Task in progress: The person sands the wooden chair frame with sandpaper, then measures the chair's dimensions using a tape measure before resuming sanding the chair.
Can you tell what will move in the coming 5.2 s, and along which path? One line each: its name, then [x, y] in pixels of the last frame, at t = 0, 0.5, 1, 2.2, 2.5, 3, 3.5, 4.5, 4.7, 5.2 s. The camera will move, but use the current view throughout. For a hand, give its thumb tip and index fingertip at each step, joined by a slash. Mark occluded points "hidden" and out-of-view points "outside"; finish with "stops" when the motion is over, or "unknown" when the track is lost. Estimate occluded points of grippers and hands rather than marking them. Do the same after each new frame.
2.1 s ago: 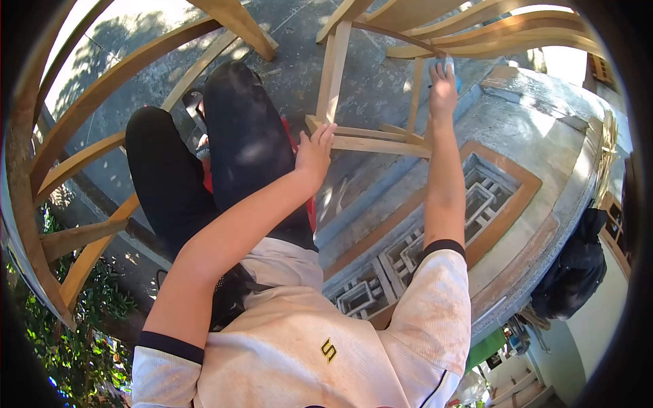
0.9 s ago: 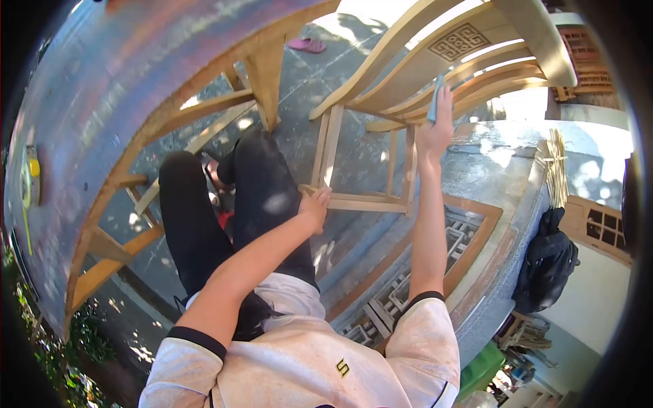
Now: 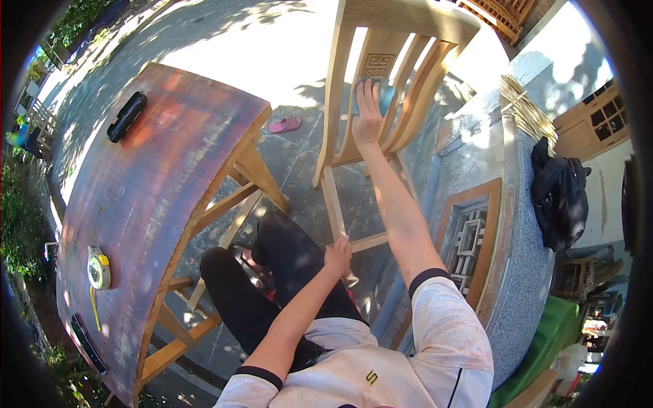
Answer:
wooden chair frame: [357, 141] [360, 135] [364, 140] [378, 133] [381, 134] [384, 144] [360, 160] [352, 159] [352, 155] [349, 152]
folded blue-grey sandpaper: [375, 98] [396, 0] outside outside outside outside outside outside outside [353, 113]
left hand: [348, 273]/[347, 242] [348, 268]/[347, 242] [348, 268]/[348, 241] [380, 48]/[371, 34] [378, 16]/outside [362, 14]/[338, 5] [302, 26]/[267, 27] [315, 28]/[281, 25] stops
right hand: [368, 110]/[360, 85] outside [443, 7]/outside [425, 1]/outside [395, 3]/outside [409, 15]/outside [351, 18]/outside [418, 5]/outside [378, 18]/outside [340, 128]/[344, 97]

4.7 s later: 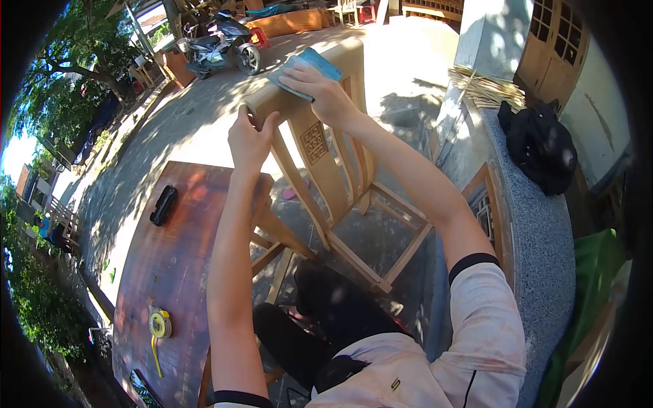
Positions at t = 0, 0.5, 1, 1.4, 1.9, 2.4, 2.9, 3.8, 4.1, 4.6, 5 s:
wooden chair frame: [335, 192] [332, 190] [328, 188] [326, 184] [319, 187] [320, 189] [321, 193] [317, 196] stops
folded blue-grey sandpaper: [307, 73] [336, 160] [325, 163] [305, 118] [308, 124] [294, 146] [304, 180] [310, 193] [290, 155] [296, 171] [324, 218]
right hand: [317, 86]/[291, 72] [331, 176]/[325, 151] [318, 178]/[310, 155] [298, 133]/[295, 106] [304, 146]/[299, 118] [285, 171]/[277, 143] [303, 197]/[288, 177] [310, 207]/[297, 196] [286, 166]/[272, 148] [297, 187]/[282, 169] [327, 233]/[313, 220]

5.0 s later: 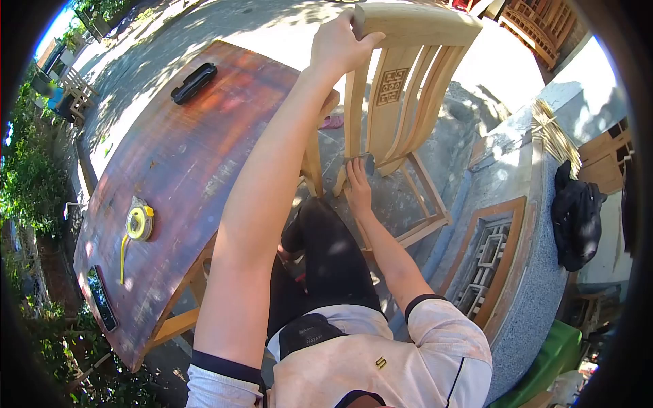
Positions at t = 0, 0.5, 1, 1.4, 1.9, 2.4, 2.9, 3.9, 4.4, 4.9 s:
wooden chair frame: [382, 141] [400, 149] [417, 142] [414, 136] [419, 134] [410, 144] [407, 147] [405, 148] [409, 146] [409, 135]
folded blue-grey sandpaper: [360, 165] [413, 55] [404, 80] [390, 137] [394, 89] [473, 51] [445, 17] [448, 18] [484, 18] [482, 12]
right hand: [356, 181]/[349, 162] [400, 71]/[400, 43] [387, 87]/[390, 66] [378, 147]/[380, 129] [385, 105]/[381, 86] [453, 46]/[477, 33] [428, 41]/[424, 11] [446, 29]/[433, 5] [477, 36]/[467, 12] [482, 20]/[483, 21]

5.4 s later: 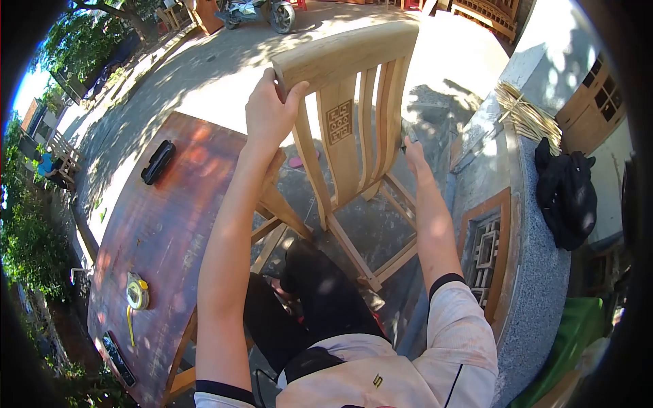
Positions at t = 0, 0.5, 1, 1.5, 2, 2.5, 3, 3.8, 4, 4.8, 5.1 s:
folded blue-grey sandpaper: [405, 141] [405, 131] [352, 235] [395, 239] [284, 180] [179, 180] stops
yellow tape measure: [138, 293] [138, 293] [138, 293] [138, 293] [138, 293] [137, 292] [137, 291] [220, 249] [322, 237] [358, 243] [327, 201]
left hand: [306, 85]/[283, 88] [304, 85]/[282, 84] [305, 84]/[281, 77] [296, 110]/[279, 97] [276, 186]/[265, 158] [167, 147]/[149, 140] [142, 291]/[120, 268] [232, 275]/[209, 231] [321, 262]/[316, 221] [354, 259]/[365, 224] [335, 217]/[325, 187]
right hand: [404, 133]/[405, 133] [403, 131]/[403, 135] [355, 237]/[347, 225] [400, 241]/[397, 235] [297, 179]/[290, 169] [238, 146]/[242, 136] [242, 148]/[240, 143] [273, 208]/[250, 175] [352, 239]/[331, 212] [401, 248]/[405, 233] [447, 151]/[450, 152]

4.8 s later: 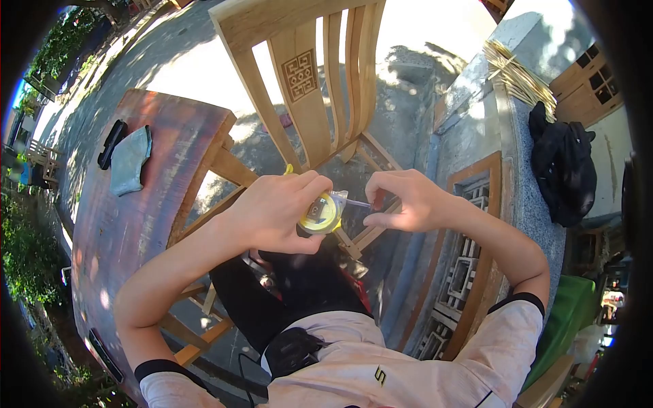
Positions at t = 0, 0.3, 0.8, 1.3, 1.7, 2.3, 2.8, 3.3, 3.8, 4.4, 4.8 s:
yellow tape measure: [321, 212] [283, 164] [285, 171] [317, 204] [320, 234] [338, 239] [337, 242] [340, 243] [346, 254] stops
left hand: [314, 233]/[326, 190] [288, 184]/[278, 149] [297, 176]/[279, 176] [327, 185]/[319, 204] [331, 217]/[331, 229] [341, 224]/[339, 229] [343, 227]/[339, 230] [347, 229]/[345, 235] [366, 247]/[351, 249] [356, 247]/[343, 247] [356, 246]/[348, 250]
right hand: [372, 219]/[377, 200] [427, 103]/[432, 105] [450, 87]/[447, 87] [445, 102]/[444, 104] [421, 138]/[425, 138] [415, 179]/[415, 173] [383, 203]/[404, 219] [367, 216]/[368, 221] [374, 215]/[374, 219] [367, 219]/[369, 224] [360, 233]/[358, 235]

